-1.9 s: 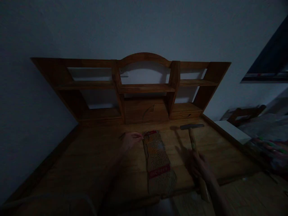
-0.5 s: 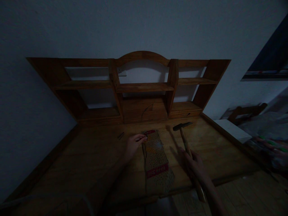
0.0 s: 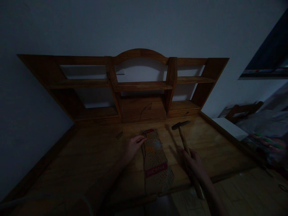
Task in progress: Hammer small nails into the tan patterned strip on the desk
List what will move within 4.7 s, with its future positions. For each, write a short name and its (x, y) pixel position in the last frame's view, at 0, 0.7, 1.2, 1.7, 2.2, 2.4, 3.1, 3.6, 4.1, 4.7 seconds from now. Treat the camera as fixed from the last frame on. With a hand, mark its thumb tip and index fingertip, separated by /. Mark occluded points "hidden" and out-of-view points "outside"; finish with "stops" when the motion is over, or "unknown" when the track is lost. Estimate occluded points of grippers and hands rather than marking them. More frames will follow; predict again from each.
wooden-handled hammer: (187, 149) (186, 149) (186, 149) (170, 153) (160, 155) (160, 153) (160, 155) stops
right hand: (182, 149)/(181, 155) (181, 149)/(182, 155) (182, 149)/(183, 156) (170, 153)/(168, 162) (158, 157)/(157, 159) (158, 156)/(157, 157) (158, 157)/(157, 158) (159, 159)/(157, 161) stops

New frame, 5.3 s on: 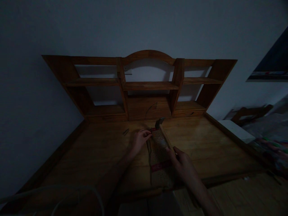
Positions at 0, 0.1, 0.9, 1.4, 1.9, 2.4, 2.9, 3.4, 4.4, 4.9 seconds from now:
wooden-handled hammer: (172, 149) (171, 150) (167, 151) (167, 151) (168, 150) (167, 151) (186, 150) (191, 150) (196, 148) (197, 148)
left hand: (152, 135)/(152, 134) (151, 134)/(151, 134) (151, 136)/(152, 135) (151, 136)/(152, 136) (151, 137)/(152, 136) (151, 137)/(152, 136) (150, 135)/(155, 130) (152, 137)/(157, 133) (133, 125)/(134, 120) unknown
right hand: (169, 150)/(169, 156) (168, 149)/(168, 155) (164, 151)/(161, 152) (165, 151)/(162, 153) (165, 150)/(162, 152) (165, 152)/(162, 154) (182, 149)/(183, 159) (189, 150)/(189, 159) (195, 146)/(195, 155) (195, 147)/(196, 156)

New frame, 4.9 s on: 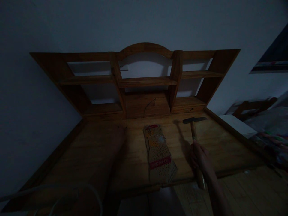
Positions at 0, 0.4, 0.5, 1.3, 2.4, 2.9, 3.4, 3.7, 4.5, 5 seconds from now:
wooden-handled hammer: (196, 144) (194, 144) (193, 144) (192, 143) (191, 143) stops
small metal nail: hidden hidden hidden (137, 123) (150, 134) (151, 135) (151, 136) (151, 136) (151, 136) (150, 133)
right hand: (194, 143)/(195, 152) (193, 143)/(193, 151) (193, 143)/(192, 151) (190, 143)/(190, 150) (187, 143)/(185, 147) stops

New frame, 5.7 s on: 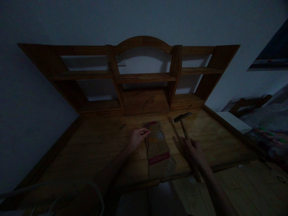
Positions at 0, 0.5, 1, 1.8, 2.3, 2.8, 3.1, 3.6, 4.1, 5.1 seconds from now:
wooden-handled hammer: (188, 139) (182, 141) (166, 146) (164, 149) (163, 149) (163, 149) (167, 150) (167, 152) (167, 149) (168, 147)
right hand: (184, 139)/(182, 142) (181, 140)/(181, 149) (164, 148)/(162, 152) (163, 154)/(163, 155) (163, 152)/(161, 153) (163, 154)/(161, 155) (166, 155)/(163, 154) (165, 155)/(165, 158) (165, 155)/(166, 159) (166, 150)/(166, 155)

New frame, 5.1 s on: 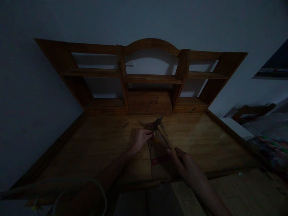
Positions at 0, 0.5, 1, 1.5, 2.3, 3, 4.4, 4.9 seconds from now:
small metal nail: (153, 133) (153, 133) (153, 133) (151, 131) (153, 130) (151, 130) (150, 129) (152, 131)
left hand: (153, 133)/(154, 134) (153, 134)/(154, 133) (152, 134)/(154, 133) (151, 132)/(152, 131) (152, 132)/(154, 131) (150, 131)/(152, 130) (149, 130)/(150, 129) (152, 132)/(152, 132)
right hand: (170, 151)/(169, 156) (171, 151)/(169, 157) (171, 151)/(171, 158) (171, 149)/(172, 158) (173, 149)/(175, 157) (167, 144)/(166, 151) (170, 148)/(171, 157) (169, 148)/(167, 153)

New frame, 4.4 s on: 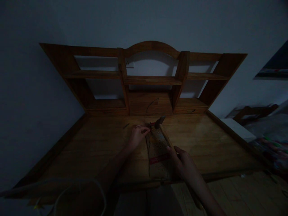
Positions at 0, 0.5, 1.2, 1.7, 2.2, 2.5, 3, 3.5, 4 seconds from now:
wooden-handled hammer: (172, 148) (170, 148) (167, 150) (169, 150) (191, 147) (194, 147) stops
tan patterned strip with red bands: (158, 151) (158, 151) (158, 151) (158, 151) (158, 151) (166, 150) stops
small metal nail: (150, 130) (152, 132) (152, 133) (151, 134) (142, 124) (148, 128) hidden hidden hidden
left hand: (149, 131)/(150, 130) (152, 133)/(153, 133) (152, 134)/(152, 135) (152, 134)/(152, 135) (142, 124)/(143, 129) (148, 128)/(148, 133) (145, 128)/(150, 122) (148, 135)/(159, 128) (146, 136)/(160, 128)
right hand: (170, 149)/(171, 158) (168, 149)/(166, 154) (165, 151)/(164, 155) (168, 151)/(166, 156) (189, 144)/(189, 152) (191, 146)/(193, 154) unknown

